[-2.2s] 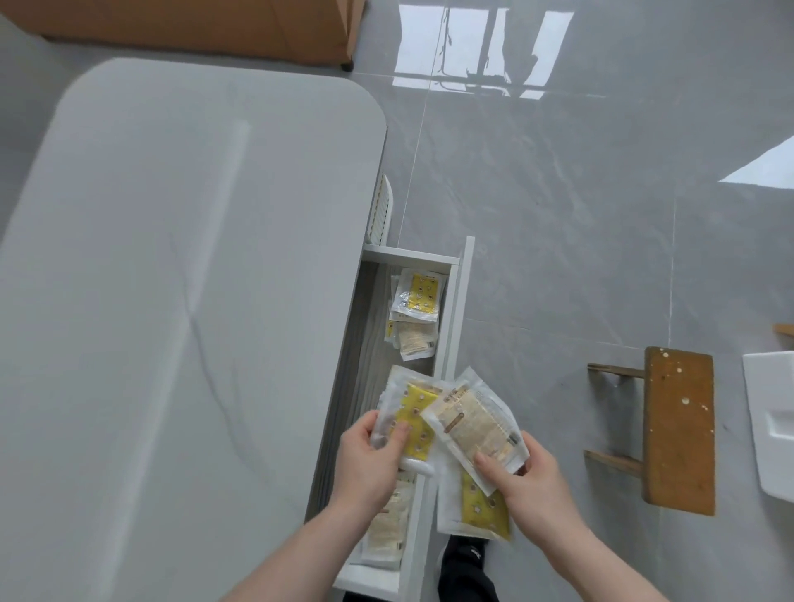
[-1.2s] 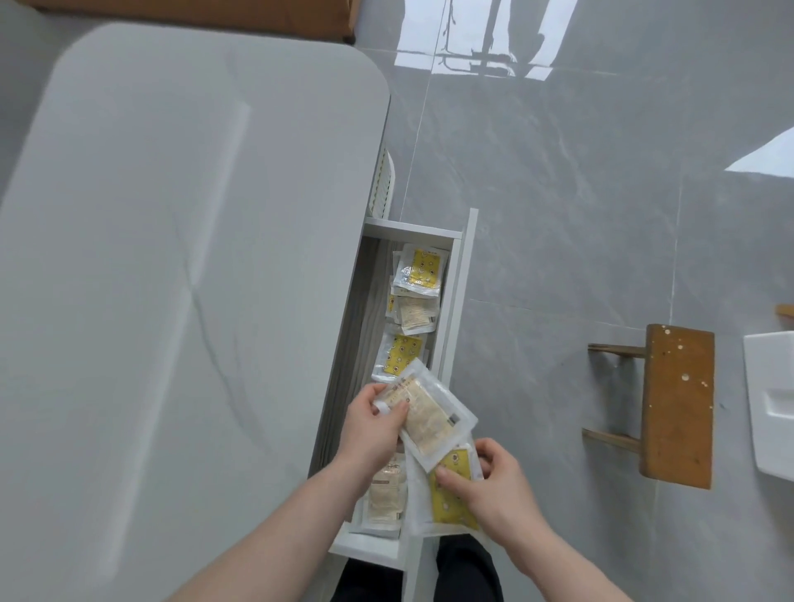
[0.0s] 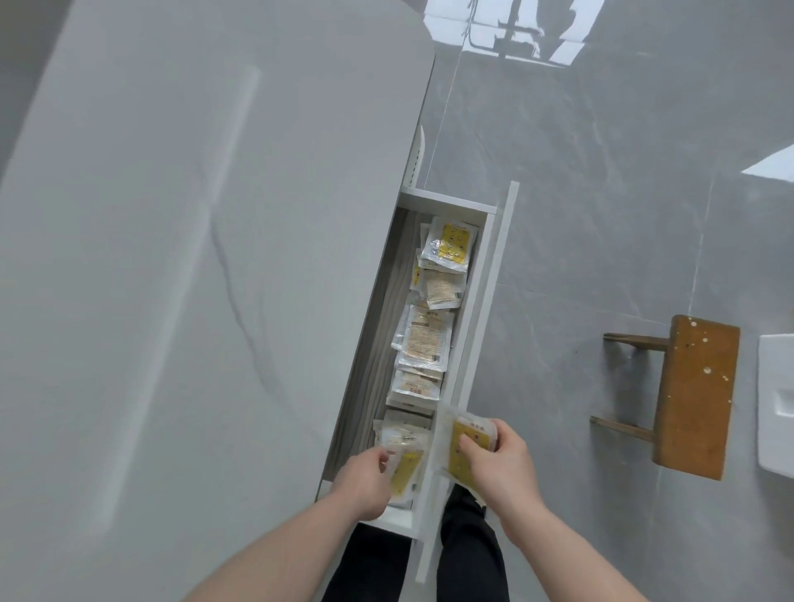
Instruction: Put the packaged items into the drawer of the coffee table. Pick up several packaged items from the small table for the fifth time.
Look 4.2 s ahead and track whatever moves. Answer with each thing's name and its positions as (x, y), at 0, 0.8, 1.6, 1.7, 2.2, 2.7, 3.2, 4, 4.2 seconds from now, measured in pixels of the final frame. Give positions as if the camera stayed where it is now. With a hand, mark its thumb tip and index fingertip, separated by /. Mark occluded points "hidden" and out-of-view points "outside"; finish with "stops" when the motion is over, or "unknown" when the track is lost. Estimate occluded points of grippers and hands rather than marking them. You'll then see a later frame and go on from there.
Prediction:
yellow packet: (466, 448) (414, 347) (414, 347) (414, 347) (414, 347) hidden hidden hidden hidden
left hand: (382, 480)/(391, 463) (315, 484)/(327, 434) unknown
right hand: (465, 437)/(462, 432) (480, 481)/(488, 415) unknown

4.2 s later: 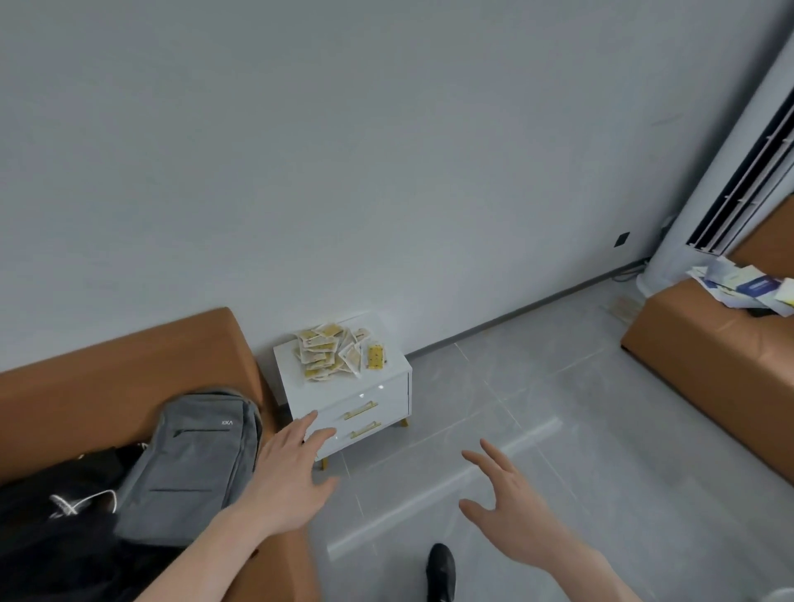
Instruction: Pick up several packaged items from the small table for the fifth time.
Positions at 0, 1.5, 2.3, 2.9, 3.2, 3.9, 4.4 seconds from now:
bunch of yellow and beige packets: hidden (325, 320) (325, 317) (322, 278) (366, 271) (458, 317) (535, 457)
yellow-topped stack of packets: (375, 356) (375, 356) (372, 350) (382, 317) (410, 324) (493, 389) (553, 597)
left hand: (338, 469)/(333, 420) (333, 341)/(331, 319) (311, 326)/(319, 321) (322, 280)/(319, 284) (362, 275)/(358, 276) (459, 314)/(462, 314) (535, 451)/(550, 447)
right hand: (461, 499)/(462, 448) (368, 344)/(388, 339) (371, 352)/(376, 349) (382, 317)/(384, 312) (412, 330)/(410, 321) (491, 397)/(500, 384) outside

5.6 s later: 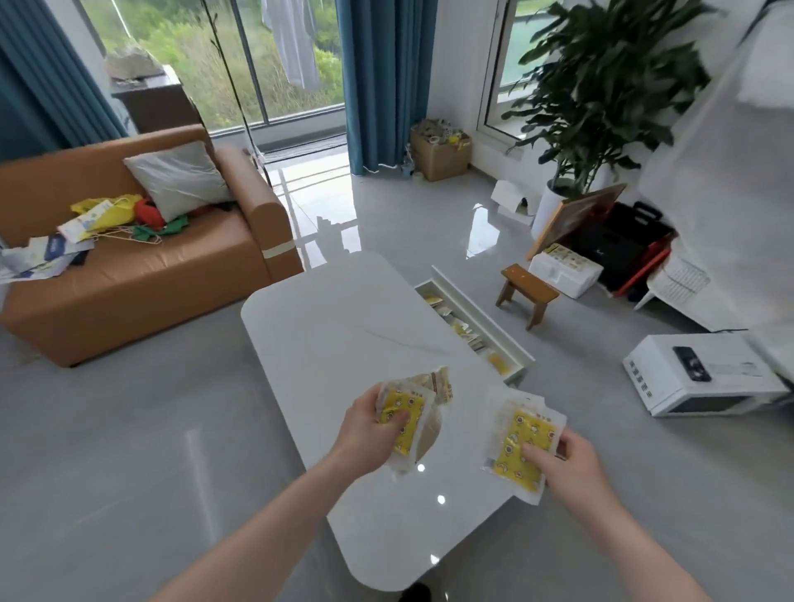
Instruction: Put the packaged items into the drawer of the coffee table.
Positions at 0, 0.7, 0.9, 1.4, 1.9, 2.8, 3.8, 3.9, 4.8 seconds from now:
bunch of yellow and beige packets: (411, 418) (587, 380) (576, 366) (573, 309) (548, 295) (506, 341) (493, 344) (474, 342) (474, 342)
yellow-topped stack of packets: (522, 444) (665, 379) (650, 353) (643, 291) (585, 275) (531, 319) (527, 323) (527, 324) (502, 331)
left hand: (406, 410)/(408, 397) (575, 375)/(570, 363) (566, 364)/(562, 354) (563, 307)/(554, 300) (541, 298)/(530, 299) (502, 347)/(500, 343) (486, 348)/(483, 349) (491, 351)/(480, 352) (484, 345)/(482, 346)
right hand: (523, 452)/(521, 440) (698, 376)/(694, 370) (680, 344)/(676, 338) (662, 279)/(657, 274) (598, 256)/(591, 254) (533, 305)/(527, 303) (528, 310)/(523, 307) (528, 310)/(523, 307) (504, 312)/(500, 313)

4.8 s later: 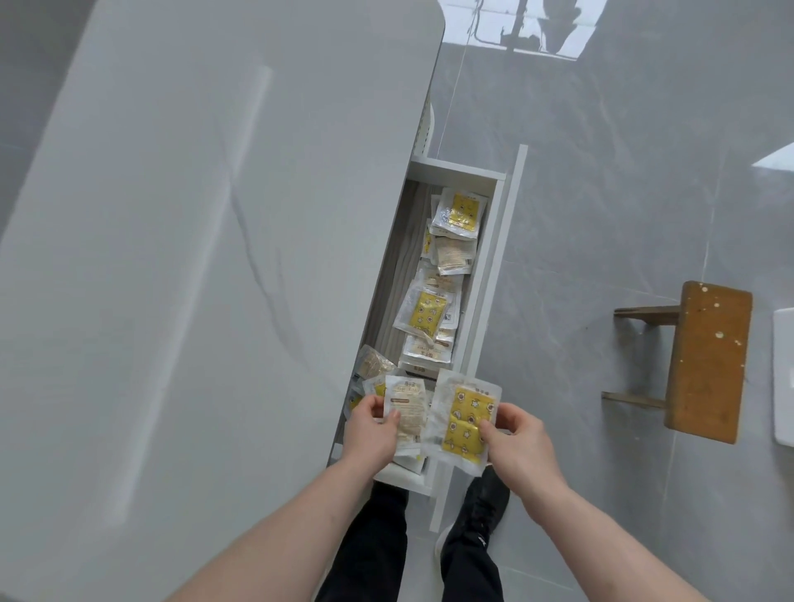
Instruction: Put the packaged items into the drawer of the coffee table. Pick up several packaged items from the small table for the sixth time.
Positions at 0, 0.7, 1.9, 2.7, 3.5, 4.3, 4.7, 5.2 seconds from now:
yellow-topped stack of packets: (463, 421) (433, 319) (433, 319) (433, 319) hidden hidden hidden hidden
left hand: (395, 408)/(393, 404) (359, 413)/(371, 399) unknown
right hand: (486, 418)/(475, 409) (458, 334)/(471, 305) unknown

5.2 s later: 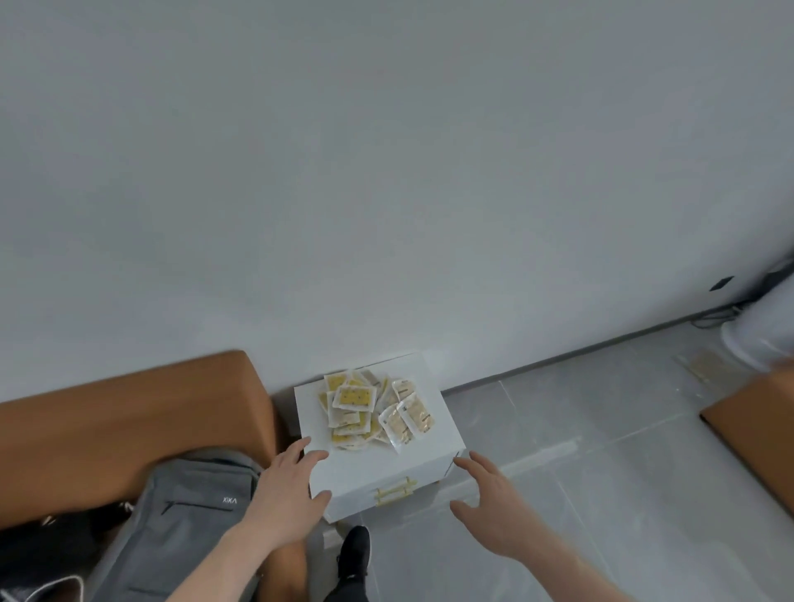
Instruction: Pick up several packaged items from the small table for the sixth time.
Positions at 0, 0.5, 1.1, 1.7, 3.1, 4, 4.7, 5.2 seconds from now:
bunch of yellow and beige packets: (354, 397) (354, 397) (354, 397) (360, 410) (365, 401) (356, 390) (418, 375) (514, 485)
bunch of beige packets: (417, 415) (417, 415) (417, 415) (407, 415) (420, 417) (433, 414) (472, 431) outside
left hand: (329, 489)/(327, 449) (341, 409)/(346, 380) (353, 427)/(352, 387) (355, 428)/(356, 400) (361, 386)/(356, 398) (349, 377)/(345, 382) (417, 356)/(403, 373) (521, 467)/(511, 479)
right hand: (455, 500)/(458, 455) (407, 428)/(422, 405) (387, 436)/(415, 396) (390, 420)/(409, 400) (413, 406)/(429, 402) (432, 400)/(434, 399) (474, 416)/(475, 413) outside

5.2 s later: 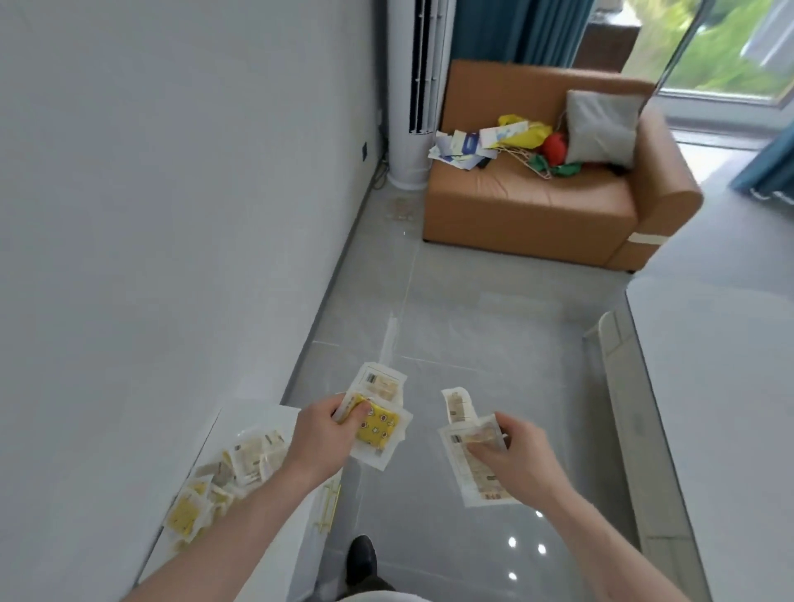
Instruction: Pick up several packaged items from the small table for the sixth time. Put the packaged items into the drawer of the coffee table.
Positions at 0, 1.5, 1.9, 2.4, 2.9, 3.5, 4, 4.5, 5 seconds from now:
bunch of yellow and beige packets: (376, 416) outside outside outside outside outside outside outside outside
bunch of beige packets: (476, 452) outside outside outside outside outside outside outside outside
left hand: (367, 402)/(371, 417) outside outside outside outside outside outside outside outside
right hand: (475, 447)/(478, 447) outside outside outside outside outside outside outside outside

